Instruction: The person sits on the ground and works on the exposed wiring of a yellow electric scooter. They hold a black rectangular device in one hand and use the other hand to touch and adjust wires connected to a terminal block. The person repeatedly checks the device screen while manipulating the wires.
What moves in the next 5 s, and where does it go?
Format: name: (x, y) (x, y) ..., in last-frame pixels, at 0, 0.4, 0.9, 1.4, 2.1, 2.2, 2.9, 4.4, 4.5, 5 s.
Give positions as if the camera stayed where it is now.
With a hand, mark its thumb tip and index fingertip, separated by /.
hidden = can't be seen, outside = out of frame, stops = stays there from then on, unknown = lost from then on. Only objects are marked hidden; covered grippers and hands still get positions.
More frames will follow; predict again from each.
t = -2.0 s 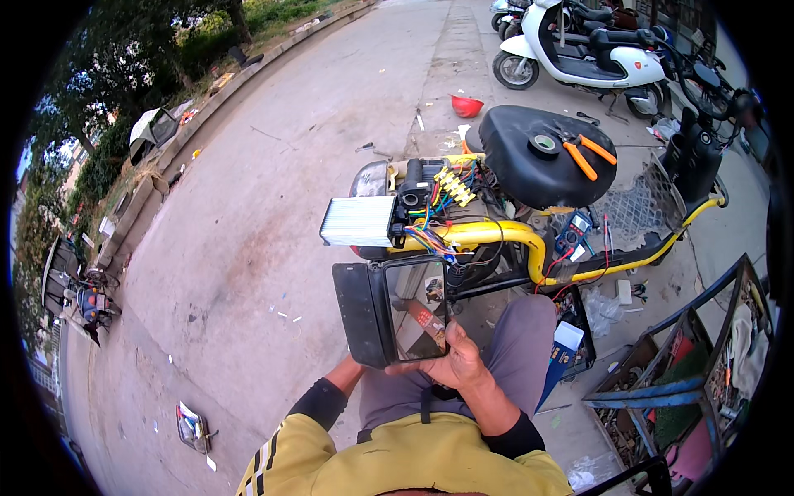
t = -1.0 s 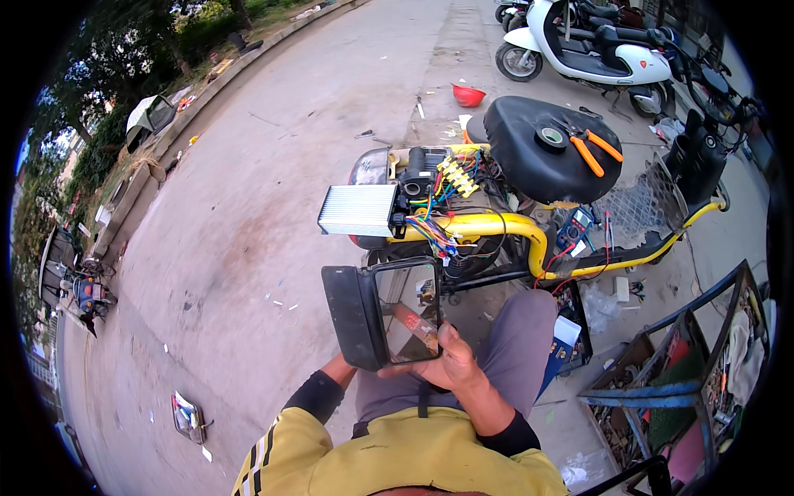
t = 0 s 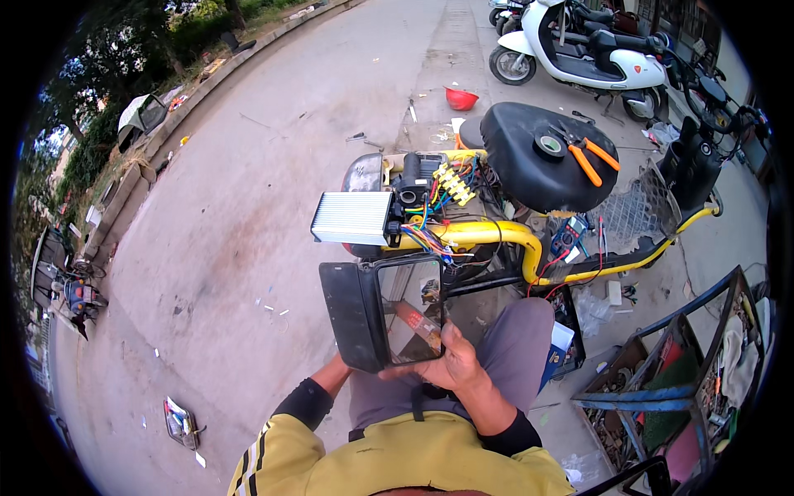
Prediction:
smartphone in black flip case: (386, 312) (379, 327) (379, 322) (391, 312) (355, 343) (353, 348) (354, 353) (400, 314) (396, 316) (383, 319)
left hand: (393, 334)/(388, 318) (393, 334)/(389, 318) (396, 334)/(392, 319) (400, 337)/(397, 323) (413, 331)/(411, 319) (422, 326)/(418, 315) (432, 317)/(429, 315) (408, 324)/(412, 302) (409, 324)/(412, 302) (412, 323)/(416, 297)
right hand: (453, 324)/(408, 299) (451, 337)/(402, 314) (447, 335)/(400, 314) (458, 325)/(411, 302) (418, 345)/(377, 332) (417, 349)/(373, 334) (421, 360)/(377, 338) (471, 333)/(426, 299) (467, 334)/(423, 300) (453, 336)/(409, 308)

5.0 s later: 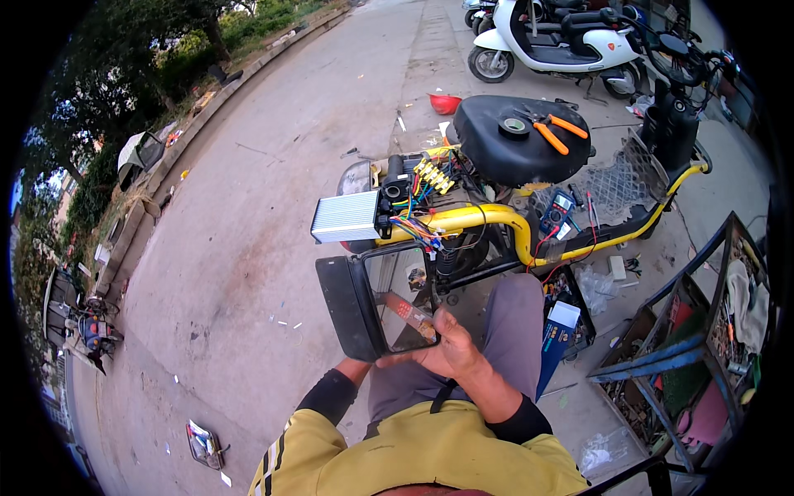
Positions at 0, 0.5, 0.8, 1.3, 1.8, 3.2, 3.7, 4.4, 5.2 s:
smartphone in black flip case: (380, 301) (371, 304) (365, 306) (369, 310) (354, 310) (431, 302) (413, 292) (401, 270) (409, 267)
left hand: (413, 311)/(415, 287) (407, 313)/(412, 287) (397, 319)/(406, 291) (409, 312)/(409, 287) (409, 313)/(411, 293) (390, 233)/(387, 228) (403, 167)/(400, 165) (418, 209)/(420, 206) (409, 195)/(410, 191)
right hand: (446, 310)/(403, 291) (437, 307)/(391, 295) (426, 313)/(393, 296) (426, 309)/(397, 298) (406, 304)/(380, 299) (494, 313)/(447, 293) (482, 301)/(435, 281) (458, 278)/(415, 257) (475, 271)/(426, 254)

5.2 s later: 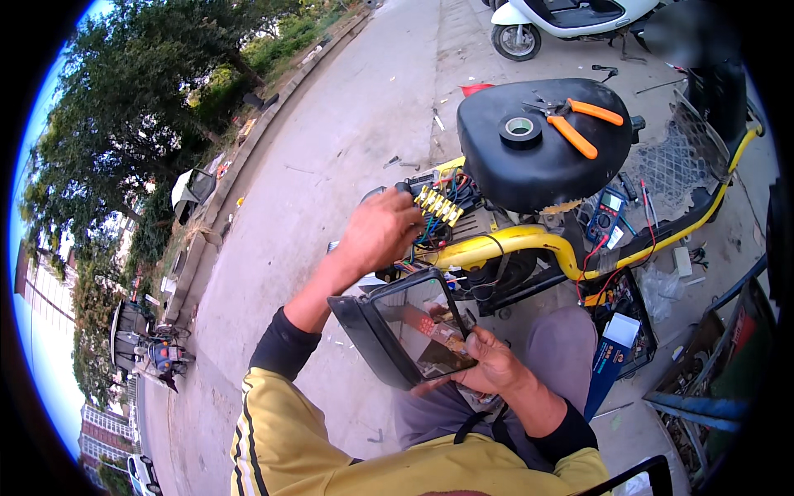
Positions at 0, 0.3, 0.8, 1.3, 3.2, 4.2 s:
smartphone in black flip case: (402, 329) (406, 320) (408, 313) (409, 300) stops
left hand: (416, 231)/(417, 226) (423, 178)/(423, 175) (434, 183)/(438, 185) (433, 181)/(439, 180) (444, 201)/(466, 194) (423, 179)/(435, 181)
right hand: (476, 333)/(428, 307) (481, 327)/(433, 312) (478, 320)/(431, 305) (477, 309)/(431, 288) stops

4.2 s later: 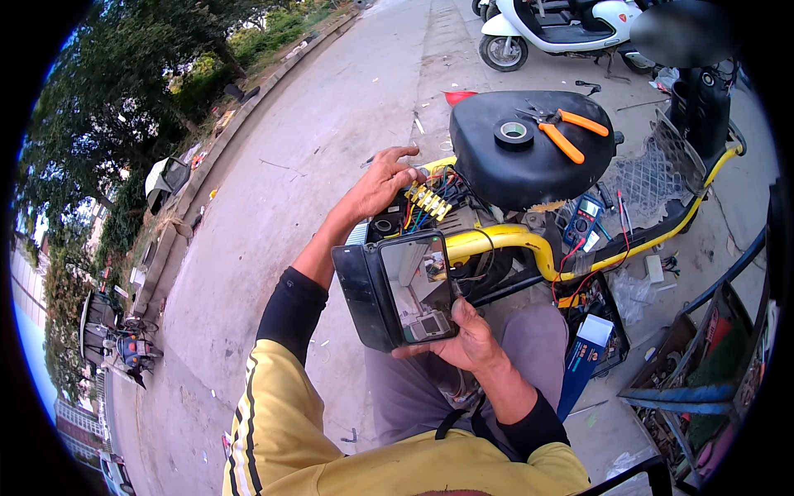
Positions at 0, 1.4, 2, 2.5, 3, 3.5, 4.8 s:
left hand: (413, 175)/(423, 178) (449, 200)/(451, 200) (414, 169)/(421, 176) (412, 170)/(421, 177) (411, 171)/(421, 176) (411, 170)/(420, 175) (424, 186)/(435, 183)

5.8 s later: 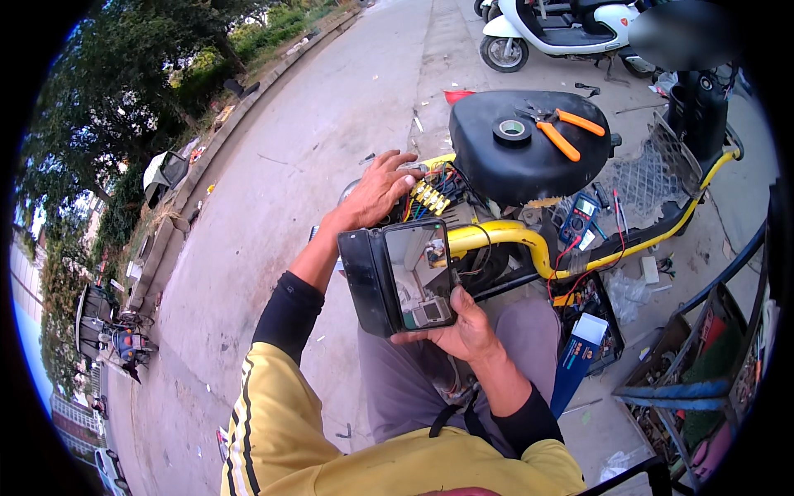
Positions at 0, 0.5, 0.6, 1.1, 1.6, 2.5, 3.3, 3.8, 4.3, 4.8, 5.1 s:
smartphone in black flip case: (398, 278) (400, 279) (401, 278) (390, 292) (377, 312) (384, 304) (385, 294) (384, 287) stops
right hand: (463, 286)/(417, 267) (466, 290)/(419, 269) (468, 291)/(420, 267) (456, 300)/(411, 283) (439, 315)/(397, 303) (455, 308)/(402, 295) (457, 302)/(403, 283) (458, 294)/(404, 279) (458, 294)/(406, 277) unknown

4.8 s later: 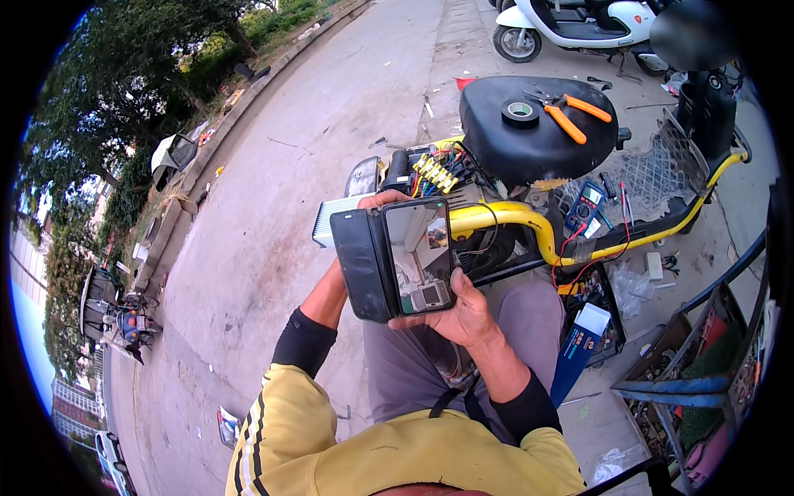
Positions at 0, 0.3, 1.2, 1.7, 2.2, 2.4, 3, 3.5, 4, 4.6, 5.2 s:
smartphone in black flip case: (392, 260) (392, 260) (389, 264) (396, 260) (399, 258) (402, 258) (403, 260) (404, 257) stops
left hand: (410, 217)/(415, 206) (410, 217)/(414, 206) (405, 181)/(407, 177) (411, 166)/(410, 162) (415, 170)/(417, 163) (423, 170)/(426, 162) (418, 170)/(415, 165) stops

